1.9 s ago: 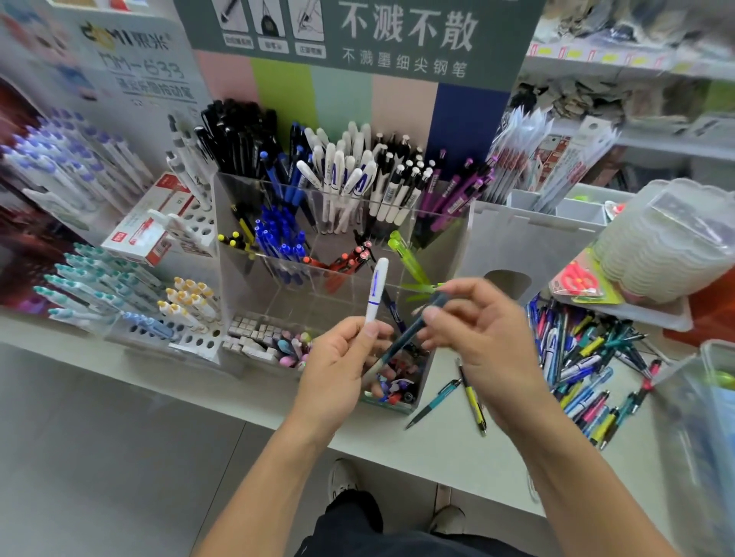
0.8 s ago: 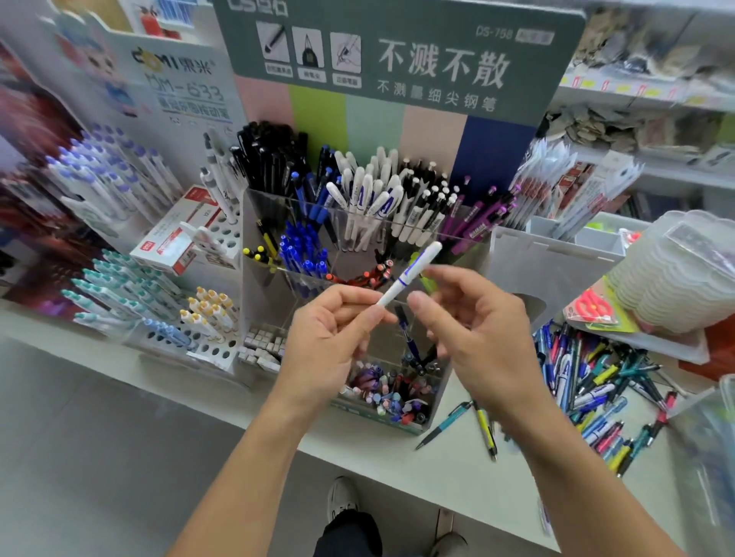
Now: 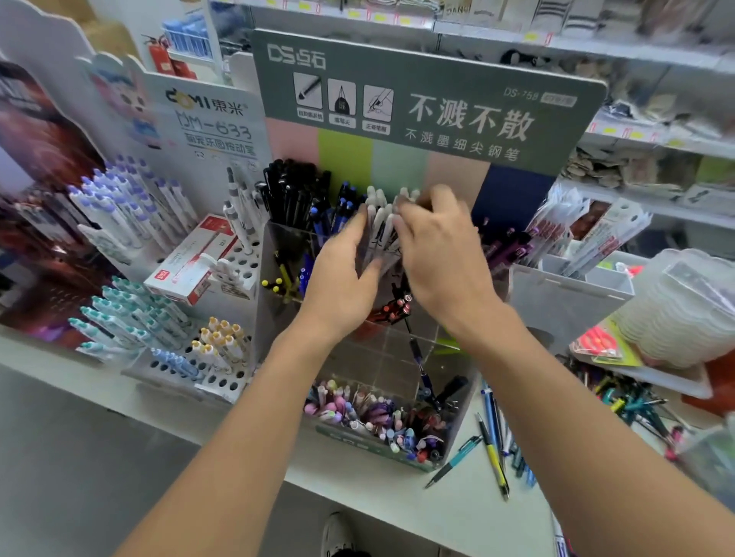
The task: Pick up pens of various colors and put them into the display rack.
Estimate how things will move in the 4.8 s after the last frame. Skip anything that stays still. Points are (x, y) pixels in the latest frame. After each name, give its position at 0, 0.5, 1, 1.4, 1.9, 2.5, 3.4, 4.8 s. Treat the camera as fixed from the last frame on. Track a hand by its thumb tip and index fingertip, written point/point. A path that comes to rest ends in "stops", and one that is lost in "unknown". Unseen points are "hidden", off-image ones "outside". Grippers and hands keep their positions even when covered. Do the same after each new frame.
teal and black mechanical pencil: (454, 462) (454, 462) (456, 481) hidden hidden hidden hidden hidden
bunch of assorted pens: hidden hidden hidden hidden (488, 406) (504, 418) (505, 431) (515, 409)
blue and clear ballpoint pen: hidden hidden hidden hidden hidden hidden (534, 401) (561, 394)
yellow and black mechanical pencil: hidden hidden hidden hidden hidden hidden (537, 383) (534, 333)
gray and black pen: hidden hidden hidden hidden hidden hidden (517, 401) (516, 378)
left hand: (378, 253)/(365, 199) (409, 287)/(398, 264) (527, 461)/(459, 420) (491, 458)/(478, 428) (523, 413)/(475, 391) (501, 434)/(498, 432) (521, 453)/(521, 452) (559, 426)/(541, 437)
right hand: (400, 218)/(405, 204) (512, 270)/(514, 239) (567, 528)/(601, 543) (540, 490)/(570, 496) (574, 478)/(581, 489) (573, 474)/(574, 481) (583, 406)/(556, 411) (552, 336)/(548, 343)

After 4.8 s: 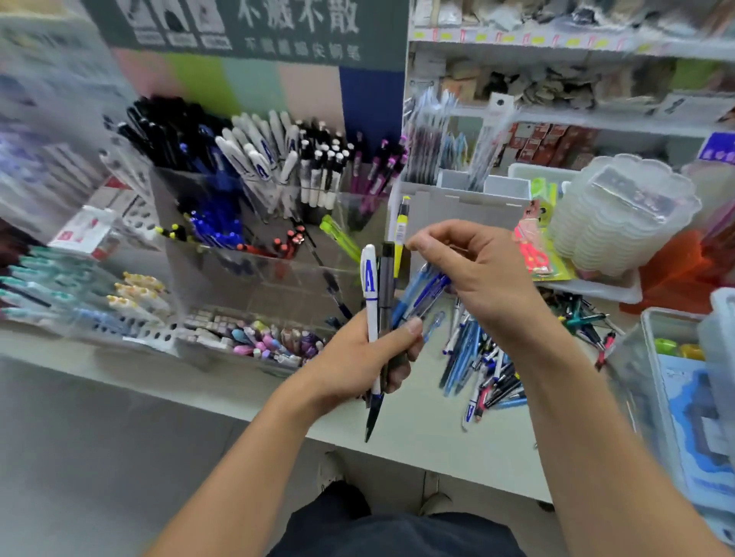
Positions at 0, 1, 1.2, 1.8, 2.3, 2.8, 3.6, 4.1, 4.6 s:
bunch of assorted pens: (385, 316) (170, 269) (191, 266) (149, 285) (148, 292) (171, 294) (252, 291) (132, 315) (142, 303)
blue and clear ballpoint pen: (427, 296) (234, 197) (285, 206) (227, 195) (216, 217) hidden hidden hidden hidden
yellow and black mechanical pencil: (400, 241) (120, 220) (158, 208) (99, 225) (106, 240) (156, 225) (251, 220) (127, 154) hidden
light blue translucent pen: (408, 299) (158, 233) (187, 231) (137, 250) (135, 258) (178, 256) (274, 263) (123, 279) (135, 263)
dark green pen: hidden (197, 260) (224, 263) (181, 277) (181, 284) (209, 302) (292, 302) (168, 297) (173, 282)
white pen with blue clip: (371, 310) (143, 279) (167, 277) (116, 293) (119, 303) (153, 303) (233, 286) (115, 324) (125, 314)
white pen with blue clip: hidden (182, 249) (212, 253) (167, 265) (169, 280) (207, 280) (288, 290) (158, 295) (161, 284)
gray and black pen: (386, 287) (135, 254) (164, 250) (111, 267) (110, 280) (149, 271) (247, 271) (106, 292) (126, 280)
left hand: (422, 325)/(413, 339) (187, 252)/(206, 262) (209, 255)/(231, 258) (162, 268)/(181, 270) (169, 280)/(185, 274) (206, 286)/(220, 276) (279, 295)/(301, 289) (163, 300)/(176, 289) (176, 310)/(197, 290)
right hand: (415, 241)/(409, 248) (271, 163)/(274, 142) (317, 181)/(316, 153) (250, 197)/(248, 175) (216, 206)/(204, 199) (182, 254)/(204, 262) (252, 191)/(251, 180) (133, 144)/(127, 138) (136, 196)/(163, 214)

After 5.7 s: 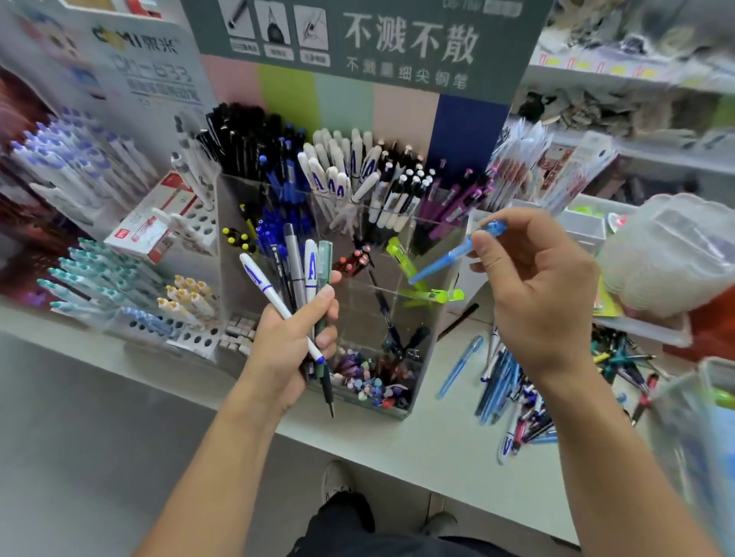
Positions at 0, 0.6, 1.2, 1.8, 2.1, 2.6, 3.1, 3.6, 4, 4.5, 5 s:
bunch of assorted pens: (301, 304) (175, 342) (288, 325) (203, 345) (226, 351) (317, 321) (277, 321) (268, 206) (292, 193) (311, 303) (321, 351)
light blue translucent pen: (457, 253) (244, 282) (250, 297) (256, 311) stops
dark green pen: (324, 273) (196, 311) (316, 322) (289, 307) (303, 317) stops
white pen with blue clip: (281, 308) (153, 348) (271, 318) (187, 350) (210, 350) (419, 312) (361, 258) (358, 154) hidden hidden hidden
white pen with blue clip: (310, 279) (178, 314) (308, 301) (211, 316) (239, 324) (317, 304) (328, 256) (357, 192) (362, 186) hidden hidden
gray and black pen: (295, 266) (160, 311) (297, 289) (188, 317) (215, 313) (333, 292) (290, 286) (270, 177) (295, 162) (323, 279) (432, 317)
slim black pen: hidden hidden hidden hidden hidden hidden (272, 303) (256, 184) (283, 172) (314, 283) (305, 325)
left hand: (333, 290)/(343, 276) (201, 320)/(201, 326) (313, 317)/(322, 318) (221, 321)/(235, 313) (241, 331)/(261, 316) (338, 322)/(329, 322) (328, 322)/(304, 304) (314, 204)/(286, 177) (339, 203)/(317, 185) (350, 302)/(336, 296) (330, 323)/(354, 318)
right hand: (478, 234)/(481, 227) (249, 282)/(245, 277) (316, 278)/(324, 291) (286, 310)/(283, 299) (304, 322)/(307, 305) (406, 235)/(401, 275) (364, 197)/(359, 214) (346, 131)/(360, 149) (376, 185)/(363, 138) (325, 220)/(331, 235) (444, 314)/(439, 302)

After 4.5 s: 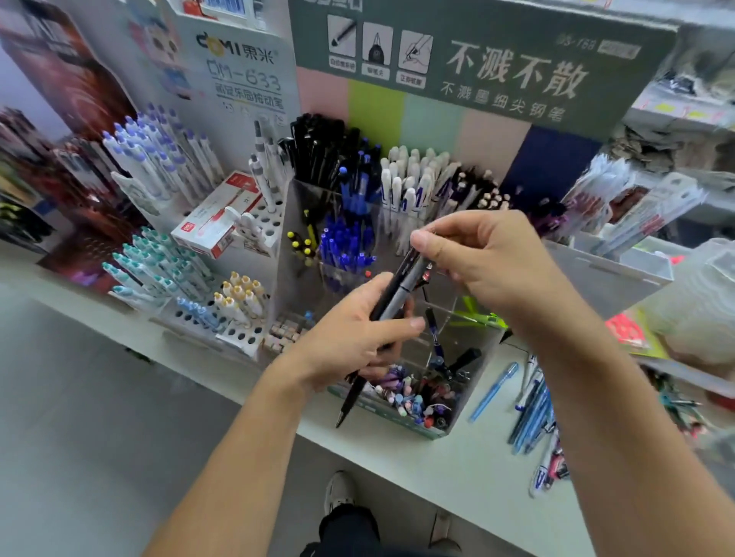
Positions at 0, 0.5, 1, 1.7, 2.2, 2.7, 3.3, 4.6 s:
teal and black mechanical pencil: hidden (388, 385) (399, 383) (389, 393) (328, 380) (270, 368) (287, 345) (293, 344)
yellow and black mechanical pencil: hidden (376, 367) (390, 380) (402, 350) (491, 318) (332, 237) (296, 234) hidden
bunch of assorted pens: (382, 316) (377, 364) (388, 367) (390, 364) hidden hidden hidden hidden
gray and black pen: (400, 294) (501, 342) (464, 358) hidden hidden hidden hidden hidden
slim black pen: (387, 296) (363, 336) (378, 347) (382, 344) (342, 342) (248, 307) (274, 329) (283, 322)
left hand: (422, 319)/(407, 312) (387, 336)/(412, 334) (405, 340)/(408, 331) (423, 354)/(419, 335) (383, 322)/(392, 317) (267, 280)/(293, 284) (284, 323)/(290, 311) (292, 333)/(299, 320)
right hand: (411, 237)/(414, 251) (513, 341)/(510, 328) (469, 357)/(472, 347) (426, 346)/(424, 351) (482, 261)/(465, 272) (360, 226)/(359, 216) (294, 227)/(303, 222) (313, 312)/(306, 322)

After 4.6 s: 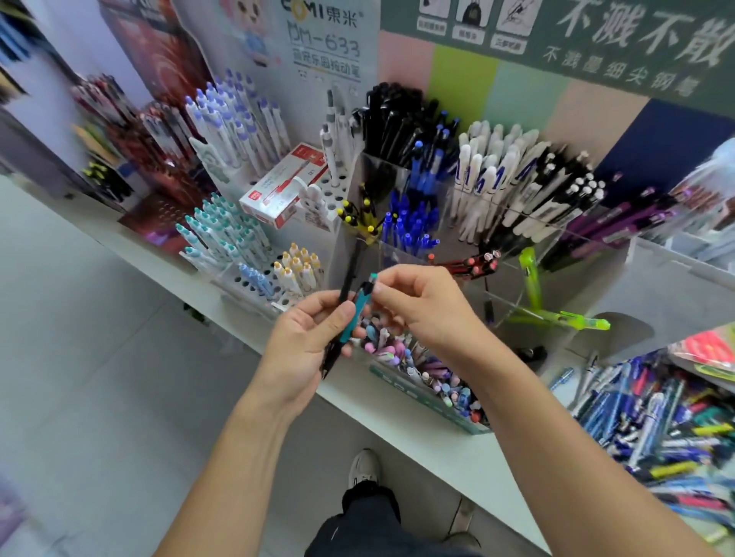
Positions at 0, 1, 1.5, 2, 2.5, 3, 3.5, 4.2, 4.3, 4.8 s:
teal and black mechanical pencil: (351, 319) (402, 259) (358, 265) (380, 271) (460, 327) (473, 324) (444, 319) (428, 327) stops
dark green pen: (404, 308) (404, 308) (404, 308) (404, 308) (402, 309) (401, 310) (375, 291) (415, 296) (415, 296) hidden
slim black pen: (343, 296) (553, 148) (395, 113) hidden hidden hidden hidden hidden hidden hidden
left hand: (352, 309)/(358, 297) (415, 227)/(426, 228) (361, 233)/(362, 228) (369, 246)/(372, 244) (461, 344)/(463, 320) (416, 321)/(402, 304) (380, 307)/(380, 288) (410, 319)/(408, 303) (458, 342)/(460, 337) (601, 422)/(552, 372)
right hand: (374, 290)/(365, 299) (605, 133)/(601, 121) (394, 120)/(392, 100) (427, 104)/(407, 89) (451, 359)/(451, 343) (481, 315)/(476, 317) (448, 310)/(447, 307) (492, 337)/(489, 324) (565, 348)/(557, 347) (637, 510)/(653, 521)

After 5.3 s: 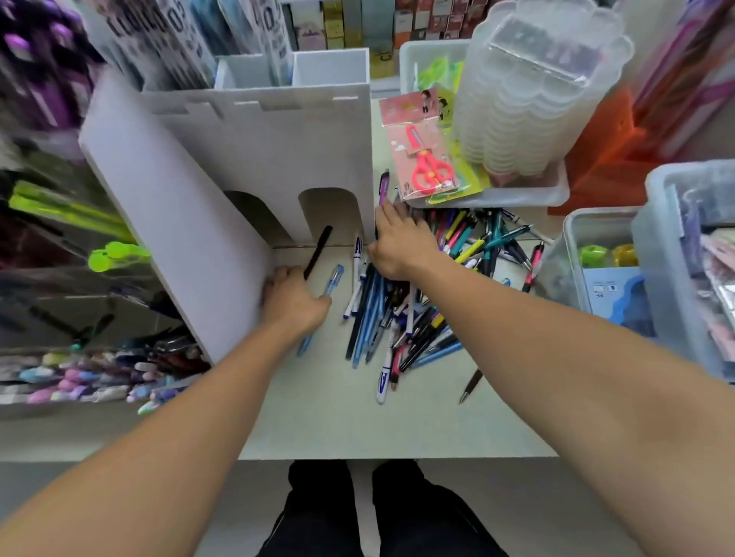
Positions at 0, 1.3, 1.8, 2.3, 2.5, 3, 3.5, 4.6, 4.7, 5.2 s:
bunch of blue, pink, green and white pens: hidden (355, 295) (352, 297) (320, 326) (307, 338) (299, 278) (313, 296) (257, 255) (251, 254) (153, 283)
light blue translucent pen: hidden hidden (329, 359) (315, 389) (300, 412) (325, 354) (412, 363) (353, 325) (353, 329) (276, 342)
left hand: (325, 294)/(306, 279) (381, 326)/(328, 287) (351, 310)/(344, 301) (331, 338)/(320, 336) (325, 349)/(315, 347) (330, 289)/(327, 295) (336, 315)/(328, 318) (318, 273)/(308, 278) (314, 273)/(307, 279) (248, 313)/(229, 324)
right hand: (369, 240)/(380, 203) (419, 324)/(439, 299) (412, 354)/(420, 343) (372, 366)/(373, 347) (368, 332)/(366, 342) (321, 398)/(326, 426) (417, 384)/(400, 415) (384, 330)/(367, 366) (385, 324)/(359, 374) (289, 356)/(300, 362)

